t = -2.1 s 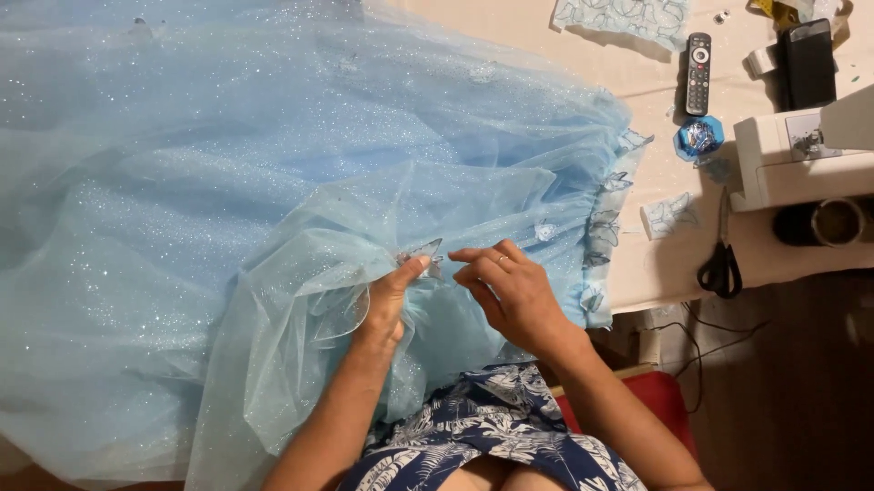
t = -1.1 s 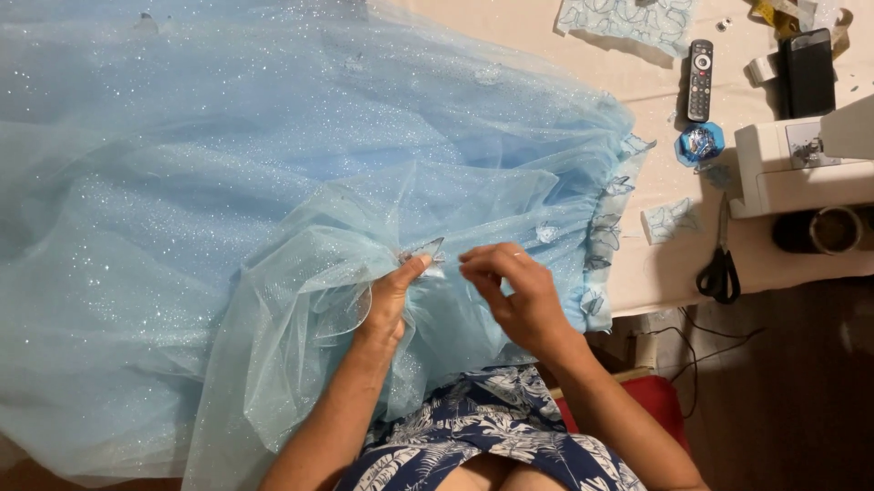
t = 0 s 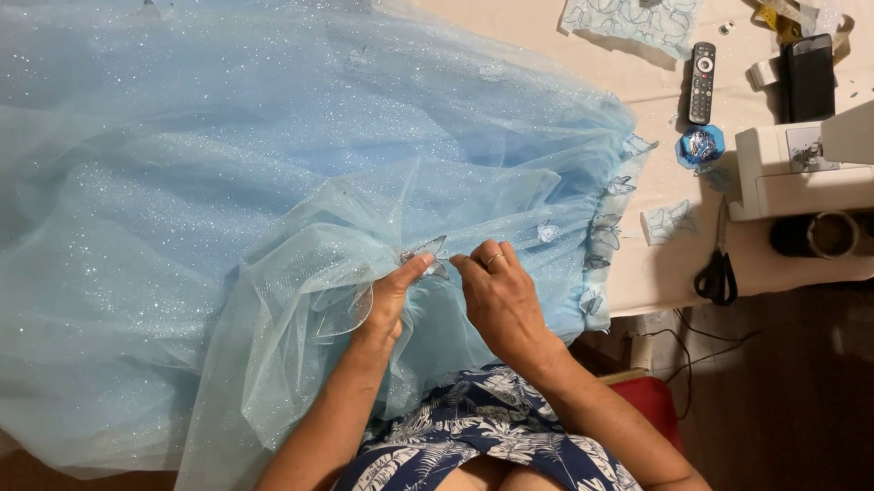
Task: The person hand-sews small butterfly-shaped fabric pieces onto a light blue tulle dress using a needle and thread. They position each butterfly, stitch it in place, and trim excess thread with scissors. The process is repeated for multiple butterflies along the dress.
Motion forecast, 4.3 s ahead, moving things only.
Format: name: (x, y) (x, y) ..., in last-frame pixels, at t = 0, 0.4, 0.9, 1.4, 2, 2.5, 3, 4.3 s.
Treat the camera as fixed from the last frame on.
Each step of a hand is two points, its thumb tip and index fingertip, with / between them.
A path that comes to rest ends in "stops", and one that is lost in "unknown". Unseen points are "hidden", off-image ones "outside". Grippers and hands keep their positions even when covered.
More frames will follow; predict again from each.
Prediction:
left hand: (435, 261)/(416, 247) (431, 269)/(416, 256) (433, 256)/(415, 248) (432, 260)/(411, 250) (432, 262)/(421, 252) (430, 261)/(425, 256) (432, 257)/(433, 252) (427, 255)/(419, 245)
right hand: (470, 266)/(454, 263) (469, 267)/(455, 263) (466, 266)/(452, 262) (459, 262)/(448, 262) (463, 261)/(454, 264) (459, 263)/(449, 261) (448, 269)/(436, 265) (466, 268)/(461, 260)

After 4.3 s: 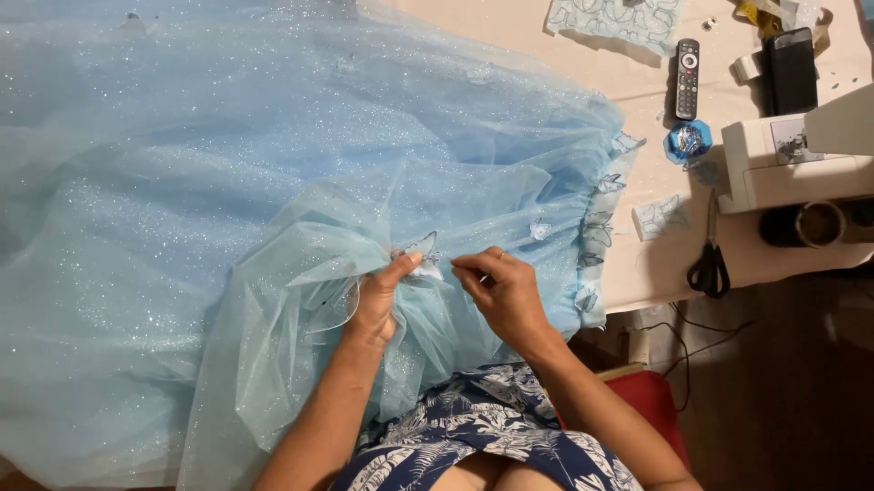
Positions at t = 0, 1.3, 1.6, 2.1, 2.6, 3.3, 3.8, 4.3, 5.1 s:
sewing needle with thread: (448, 262) (466, 264) (448, 249) (424, 225) (395, 223) (373, 256) (487, 258) (460, 231) (432, 250)
left hand: (421, 260)/(413, 250) (422, 263)/(411, 255) (427, 262)/(424, 262) (424, 262)/(419, 259) (438, 264)/(423, 253) (430, 257)/(427, 260) (419, 262)/(413, 254) (422, 260)/(412, 254) (421, 252)/(414, 250)
right hand: (460, 272)/(455, 264) (479, 267)/(472, 265) (461, 251)/(455, 247) (440, 221)/(434, 211) (413, 222)/(399, 215) (386, 250)/(373, 246) (509, 262)/(504, 258) (478, 226)/(470, 233) (451, 246)/(445, 252)

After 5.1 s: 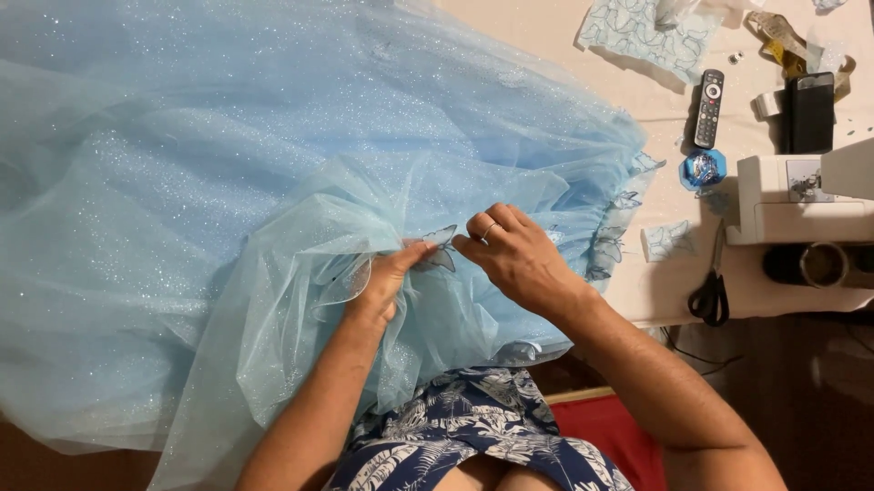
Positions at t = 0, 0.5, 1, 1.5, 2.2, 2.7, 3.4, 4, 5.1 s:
right hand: (470, 240)/(463, 246) (469, 239)/(460, 247) (460, 252)/(452, 252) (465, 251)/(461, 254) (466, 252)/(461, 256) (462, 252)/(454, 253) (464, 262)/(467, 262) (452, 259)/(440, 258) (489, 235)/(490, 233)

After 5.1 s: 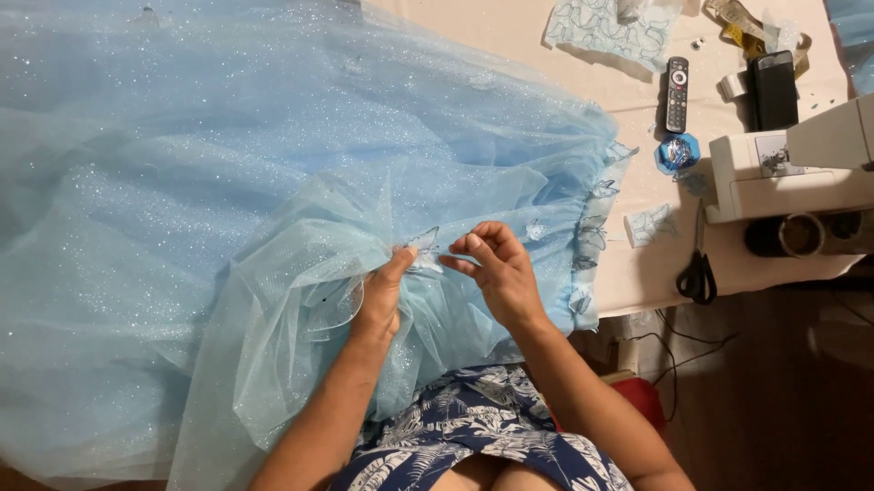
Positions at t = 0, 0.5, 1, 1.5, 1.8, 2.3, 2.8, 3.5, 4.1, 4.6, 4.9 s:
sewing needle with thread: (447, 250) (433, 239) (426, 219) (444, 259) (444, 254) (437, 248) (440, 241) (382, 243) (342, 261) (455, 298) (446, 277)
left hand: (421, 251)/(411, 245) (423, 248)/(417, 245) (429, 243)/(426, 241) (425, 256)/(412, 245) (424, 257)/(413, 247) (425, 252)/(412, 243) (421, 244)/(414, 251) (441, 267)/(429, 265) (429, 256)/(426, 250) (426, 265)/(417, 250) (427, 275)/(417, 257)
right hand: (471, 236)/(472, 234) (463, 222)/(465, 217) (434, 205)/(436, 197) (457, 267)/(454, 263) (457, 262)/(453, 259) (449, 248)/(442, 248) (465, 233)/(465, 233) (395, 232)/(391, 229) (352, 245)/(341, 251) (465, 302)/(463, 302) (458, 282)/(454, 278)

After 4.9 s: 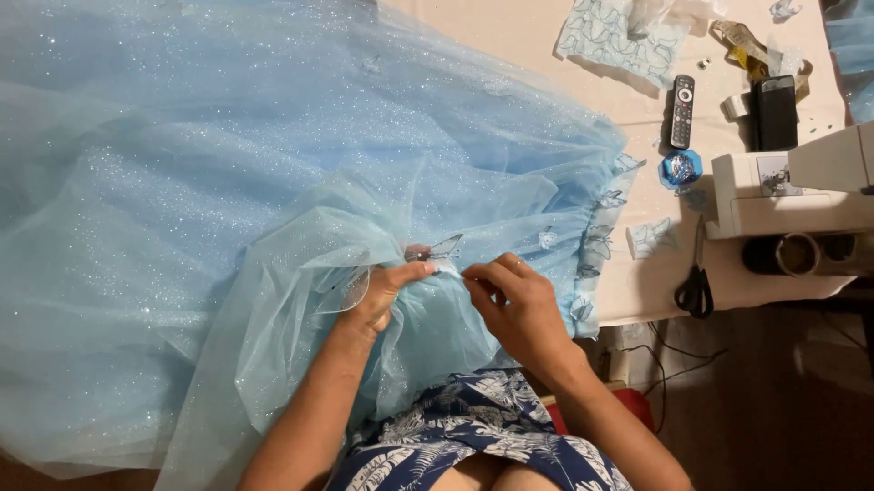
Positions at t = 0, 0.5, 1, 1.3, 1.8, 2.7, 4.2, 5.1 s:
light blue tulle dress: (299, 229) (301, 227) (300, 228) (298, 228) (297, 229) (292, 235) (290, 247) (290, 246)
sewing needle with thread: (460, 276) (451, 266) (448, 264) (446, 263) (443, 261) hidden (444, 275) (441, 271)
left hand: (436, 274)/(425, 256) (437, 257)/(425, 247) (434, 255)/(425, 244) (427, 260)/(416, 247) (429, 256)/(420, 248) (434, 243)/(433, 246) (440, 264)/(424, 254) (437, 262)/(426, 248)
right hand: (471, 281)/(468, 277) (461, 271)/(457, 268) (459, 272)/(455, 269) (458, 270)/(453, 267) (456, 263)/(449, 263) (441, 256)/(427, 260) (456, 278)/(452, 278) (454, 274)/(449, 273)

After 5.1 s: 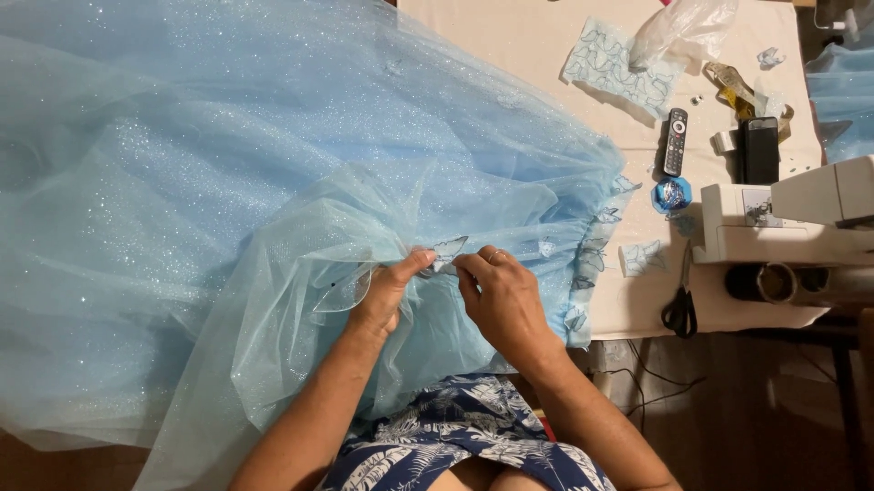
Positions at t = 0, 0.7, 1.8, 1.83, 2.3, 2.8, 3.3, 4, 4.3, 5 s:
light blue tulle dress: (303, 229) (302, 229) (301, 227) (301, 228) (296, 228) (300, 215) stops
sewing needle with thread: (451, 263) (448, 257) (443, 252) (443, 252) hidden hidden hidden (465, 281) (457, 278) (439, 303)
left hand: (445, 256)/(433, 244) (445, 266)/(435, 251) (435, 260)/(429, 252) (435, 261)/(429, 253) (438, 250)/(437, 247) (427, 257)/(440, 266) (445, 269)/(437, 265) (440, 269)/(433, 257) (441, 269)/(438, 262) (442, 271)/(428, 262)
right hand: (463, 267)/(457, 266) (461, 261)/(453, 262) (458, 256)/(448, 257) (458, 256)/(448, 257) (447, 259)/(432, 259) (399, 331)/(368, 306) (425, 288)/(411, 284) (469, 288)/(472, 280) (462, 287)/(464, 281) (449, 304)/(445, 302)

